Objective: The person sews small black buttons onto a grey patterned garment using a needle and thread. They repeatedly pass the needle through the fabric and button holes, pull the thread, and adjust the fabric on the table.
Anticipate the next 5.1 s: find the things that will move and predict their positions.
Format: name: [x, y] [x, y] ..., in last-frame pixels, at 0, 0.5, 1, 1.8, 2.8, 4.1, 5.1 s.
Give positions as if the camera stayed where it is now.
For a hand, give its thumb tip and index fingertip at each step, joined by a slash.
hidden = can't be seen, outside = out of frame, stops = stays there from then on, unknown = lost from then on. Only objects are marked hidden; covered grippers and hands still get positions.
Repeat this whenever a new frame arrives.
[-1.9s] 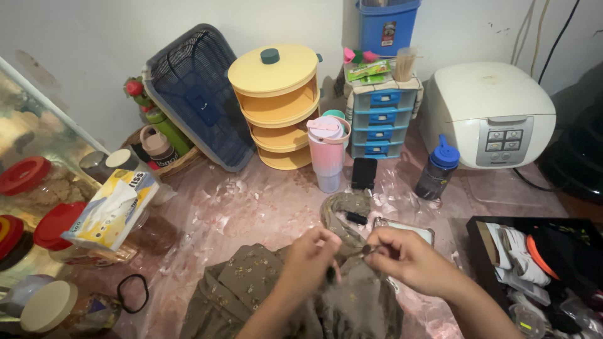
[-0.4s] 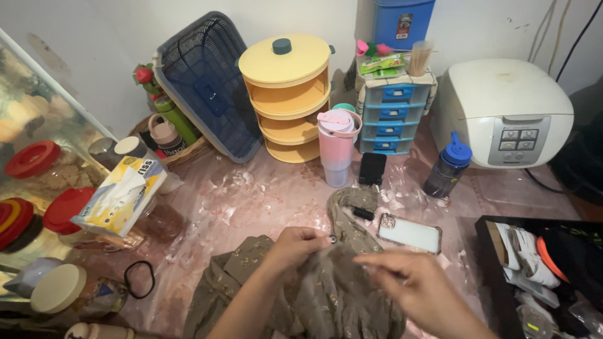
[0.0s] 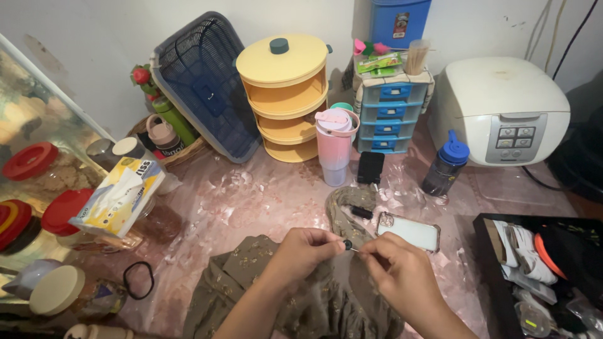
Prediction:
grey patterned garment: [318, 284] [321, 290] [326, 292] [325, 289] [315, 278] [321, 296] [316, 301]
sewing needle with thread: [356, 250] [352, 249] hidden hidden hidden hidden [337, 252]
small black button: [347, 245] [346, 248] hidden hidden hidden hidden [331, 254]
left hand: [341, 246]/[342, 248] [342, 253]/[342, 244] [343, 267]/[343, 254] [340, 265]/[357, 248] [291, 251]/[293, 243] [330, 262]/[331, 256] [325, 257]/[323, 252]
right hand: [366, 259]/[364, 253] [362, 263]/[361, 255] [361, 245]/[349, 225] [356, 240]/[355, 240] [566, 157]/[559, 153] [352, 252]/[336, 243] [348, 253]/[346, 250]

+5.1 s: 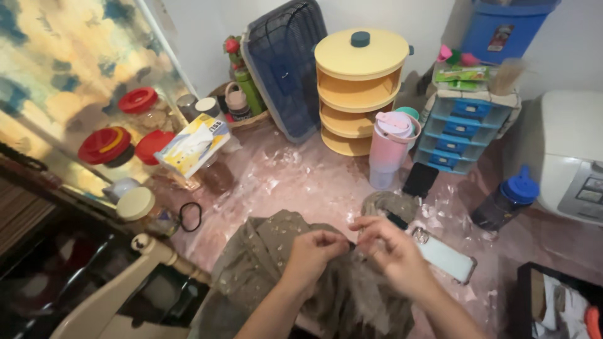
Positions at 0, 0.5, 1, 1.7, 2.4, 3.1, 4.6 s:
grey patterned garment: [325, 281] [320, 296] [327, 298] [351, 332] [356, 323] [368, 329] [367, 323]
sewing needle with thread: [355, 243] [422, 236] [402, 267] [380, 301] [371, 289] hidden [377, 292]
small black button: [351, 246] [336, 251] [335, 252] [359, 298] [356, 284] [361, 275] [359, 278]
left hand: [345, 246]/[345, 242] [330, 251]/[331, 248] [330, 252]/[328, 251] [352, 302]/[351, 298] [351, 287]/[348, 281] [354, 276]/[357, 275] [352, 280]/[355, 276]
right hand: [365, 247]/[364, 244] [454, 227]/[448, 216] outside [398, 305]/[390, 296] [386, 294]/[378, 286] [392, 267]/[389, 275] [389, 294]/[393, 291]

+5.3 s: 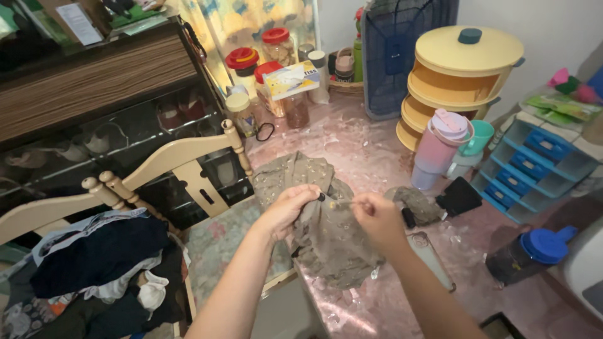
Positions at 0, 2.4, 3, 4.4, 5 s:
grey patterned garment: [320, 222] [331, 218] [334, 219] [333, 223] [334, 216]
sewing needle with thread: [346, 202] hidden [363, 200] [359, 203] hidden
small black button: [321, 197] hidden [355, 197] [357, 201] hidden
left hand: [315, 194]/[320, 195] [333, 196]/[332, 195] [349, 197]/[352, 197] [354, 203]/[356, 196] [346, 198]/[349, 191]
right hand: [352, 209]/[353, 207] [547, 133]/[546, 127] [373, 203]/[372, 198] [360, 207]/[363, 190] [357, 193]/[348, 190]

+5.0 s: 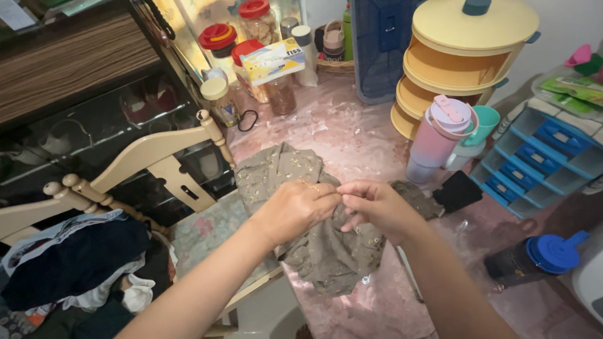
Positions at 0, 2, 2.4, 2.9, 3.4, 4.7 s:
grey patterned garment: [318, 234] [316, 223] [322, 232] [320, 231] [318, 228] [319, 220]
sewing needle with thread: hidden hidden hidden [333, 191] [337, 201] [474, 185]
small black button: hidden hidden hidden hidden [336, 209] [311, 201]
left hand: [332, 211]/[335, 203] [312, 200]/[313, 196] [326, 211]/[332, 202] [321, 209]/[330, 200] [329, 205]/[334, 203] [307, 196]/[303, 198]
right hand: [346, 200]/[336, 196] [527, 149]/[530, 135] [355, 190]/[348, 188] [351, 191]/[338, 186] [346, 200]/[339, 198] [520, 146]/[509, 152]

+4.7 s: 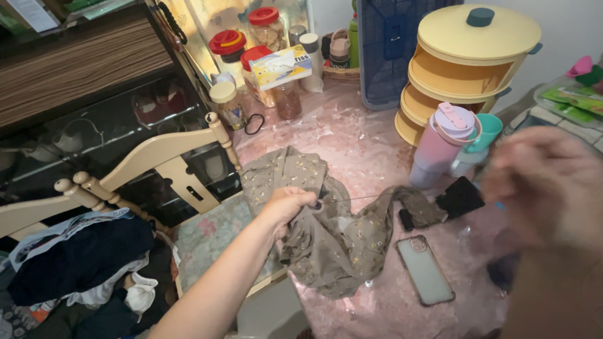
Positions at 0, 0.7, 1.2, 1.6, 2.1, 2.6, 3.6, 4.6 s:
grey patterned garment: [325, 224] [323, 224] [321, 230] [318, 231] [318, 236] [320, 242] [317, 223] [314, 211]
sewing needle with thread: [481, 192] [388, 196] [343, 198] [336, 197] [338, 199] [343, 182] [361, 132] [339, 228]
small black button: [318, 204] [327, 196] [335, 189] [333, 194] [335, 200] hidden hidden hidden
left hand: [314, 200]/[310, 202] [304, 202]/[302, 205] [327, 190]/[331, 189] [325, 193]/[329, 193] [329, 202]/[331, 196] [331, 220]/[336, 210] [329, 281]/[341, 269] [318, 241]/[326, 232]
right hand: [526, 155]/[515, 161] [498, 158]/[491, 146] [346, 205]/[343, 202] [344, 207]/[339, 200] [340, 207]/[337, 201] [346, 216]/[342, 210] [372, 112]/[369, 105] [345, 222]/[340, 222]

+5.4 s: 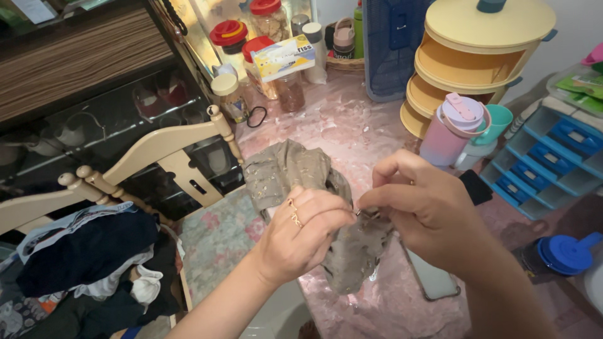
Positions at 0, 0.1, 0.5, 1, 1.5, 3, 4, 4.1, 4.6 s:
grey patterned garment: [330, 217] [329, 216] [329, 228] [330, 224] [330, 225] [331, 223] [328, 221] [329, 221] [334, 232]
sewing needle with thread: [358, 211] [358, 210] [357, 198] [360, 191] hidden [363, 198] hidden hidden hidden
small black button: hidden hidden [355, 208] [357, 201] hidden [353, 193] hidden hidden hidden
left hand: [337, 225]/[348, 215] [336, 223]/[348, 215] [348, 203]/[352, 199] [347, 195]/[351, 189] [341, 190]/[345, 184] [342, 190]/[342, 169] [350, 201]/[364, 172] [350, 204]/[372, 175] [338, 214]/[374, 187]
right hand: [387, 208]/[364, 202] [386, 207]/[363, 201] [371, 195]/[361, 193] [362, 190]/[359, 184] [352, 195]/[349, 192] [379, 207]/[373, 197] [361, 212]/[365, 200] [357, 209]/[361, 195] [358, 206]/[345, 183]

